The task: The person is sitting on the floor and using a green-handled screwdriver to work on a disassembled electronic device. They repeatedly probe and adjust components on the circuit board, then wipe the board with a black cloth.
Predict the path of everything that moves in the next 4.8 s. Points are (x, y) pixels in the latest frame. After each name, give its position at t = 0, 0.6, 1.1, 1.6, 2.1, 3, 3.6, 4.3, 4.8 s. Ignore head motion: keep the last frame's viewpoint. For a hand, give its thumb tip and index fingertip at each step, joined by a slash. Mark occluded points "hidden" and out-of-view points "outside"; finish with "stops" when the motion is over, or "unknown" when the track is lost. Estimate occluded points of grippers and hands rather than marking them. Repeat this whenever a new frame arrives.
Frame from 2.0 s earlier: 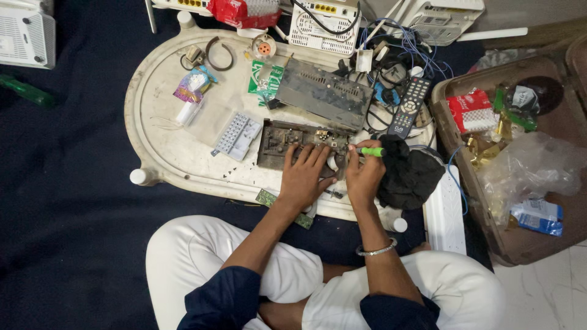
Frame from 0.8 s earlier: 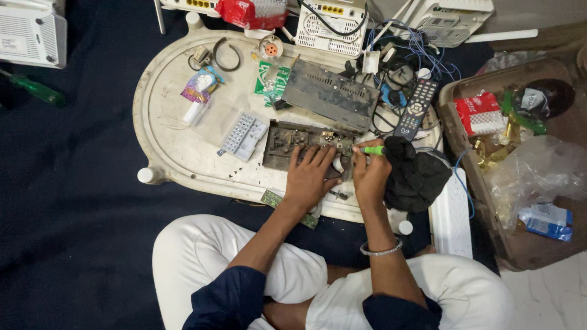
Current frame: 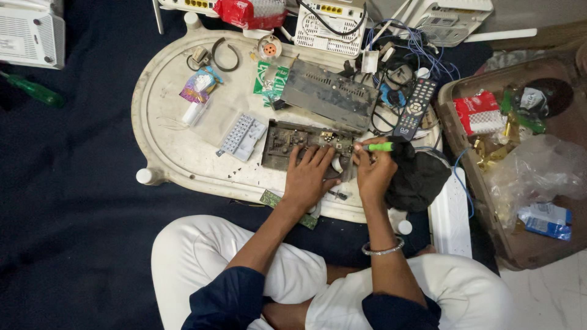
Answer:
left hand: (340, 183)/(333, 147) (339, 182)/(332, 146) (341, 183)/(334, 147) (341, 183)/(334, 147) (341, 183)/(334, 147) (342, 183)/(334, 147) (341, 183)/(334, 147) (341, 183)/(334, 147) (327, 154)/(318, 133)

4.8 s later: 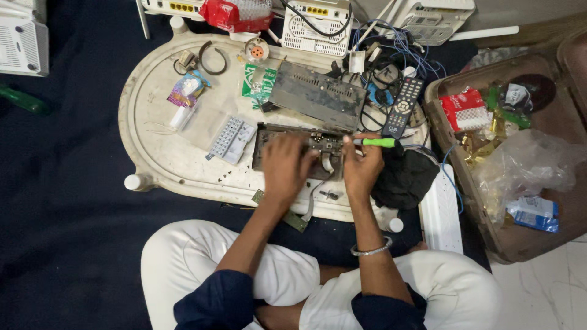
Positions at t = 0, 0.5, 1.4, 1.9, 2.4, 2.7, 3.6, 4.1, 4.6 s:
light green-handled screwdriver: (371, 142) (347, 140) (349, 136) (353, 126) (343, 126) (347, 124) (348, 124) (353, 124) (353, 125)
open dark device chassis with circuit board: (302, 151) (299, 151) (305, 164) (312, 170) stops
narrow green circuit board: (285, 215) (288, 215) (304, 209) (315, 214) stops
left hand: (316, 155)/(307, 133) (292, 161)/(273, 122) (286, 173)/(287, 137) (294, 184)/(293, 151) (291, 187)/(292, 150) (292, 184)/(290, 147) (281, 181)/(293, 149) stops
right hand: (347, 139)/(356, 138) (331, 140)/(333, 134) (326, 142)/(340, 132) (334, 137)/(345, 120) (319, 143)/(332, 122) (317, 142)/(331, 127) (316, 139)/(327, 130) (323, 136)/(332, 127) (321, 137)/(332, 129)

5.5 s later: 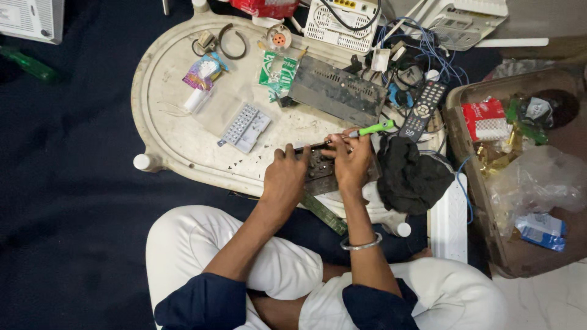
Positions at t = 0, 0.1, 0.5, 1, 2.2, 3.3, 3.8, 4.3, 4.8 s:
light green-handled screwdriver: (370, 129) (373, 129) (377, 132) (362, 129) (366, 136) (356, 132) (355, 133) stops
right hand: (335, 136)/(348, 130) (338, 134)/(350, 129) (340, 135)/(351, 130) (327, 137)/(339, 132) (333, 140)/(343, 138) (324, 140)/(337, 138) (322, 139)/(337, 139) (320, 139)/(336, 141) (319, 140)/(334, 143)

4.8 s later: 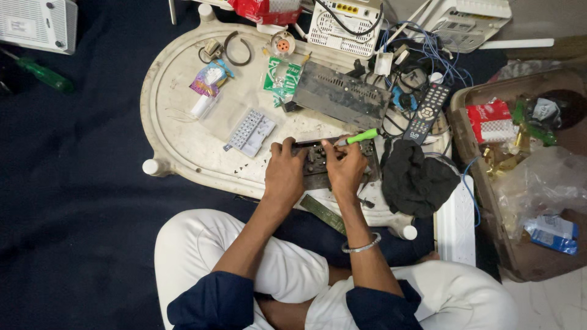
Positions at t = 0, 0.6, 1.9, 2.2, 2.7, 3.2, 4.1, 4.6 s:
left hand: (295, 174)/(304, 150) (297, 172)/(305, 149) (311, 178)/(307, 150) stops
right hand: (324, 143)/(339, 146) (320, 144)/(334, 144) (328, 151)/(337, 146) stops

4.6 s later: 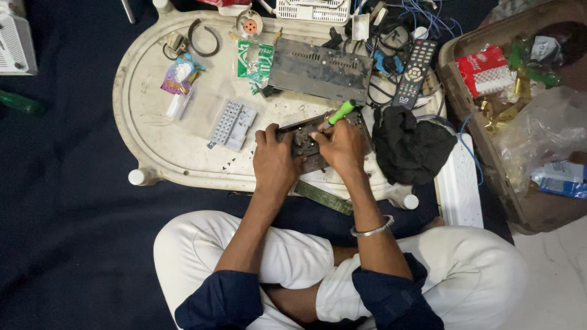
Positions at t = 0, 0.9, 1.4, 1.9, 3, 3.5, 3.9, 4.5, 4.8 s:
light green-handled screwdriver: (338, 115) (327, 120) (332, 120) (331, 126) (337, 132) (344, 132) (336, 135) (328, 114) (311, 121)
left hand: (301, 163)/(291, 131) (295, 165)/(286, 136) (295, 165)/(284, 140) stops
right hand: (313, 136)/(323, 132) (309, 143)/(317, 137) (308, 141)/(317, 135) (306, 146)/(317, 140) (306, 146)/(319, 144) (309, 145)/(323, 145) (306, 148)/(316, 145) (306, 133)/(315, 127) (302, 136)/(308, 130)

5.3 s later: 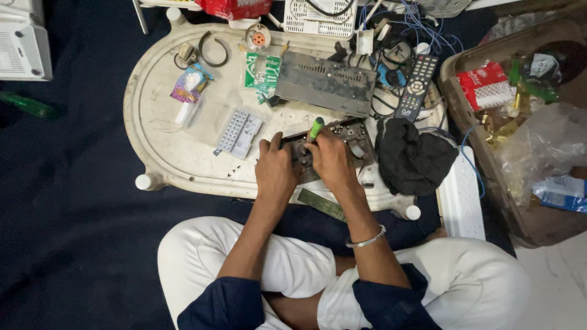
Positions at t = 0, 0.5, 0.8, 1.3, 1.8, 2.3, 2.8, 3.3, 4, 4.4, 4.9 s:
light green-handled screwdriver: (315, 129) (317, 128) (337, 120) (317, 133) (306, 136) (311, 134) (310, 134) (311, 131) (373, 102) (371, 112) (366, 111)
right hand: (311, 145)/(314, 139) (309, 145)/(315, 141) (306, 138)/(314, 134) (300, 143)/(307, 139) (300, 144)/(302, 141) (300, 146)/(304, 140) (301, 148)/(302, 141) (302, 145)/(306, 142) (340, 123)/(348, 118) (341, 129)/(346, 125) (341, 129)/(344, 123)

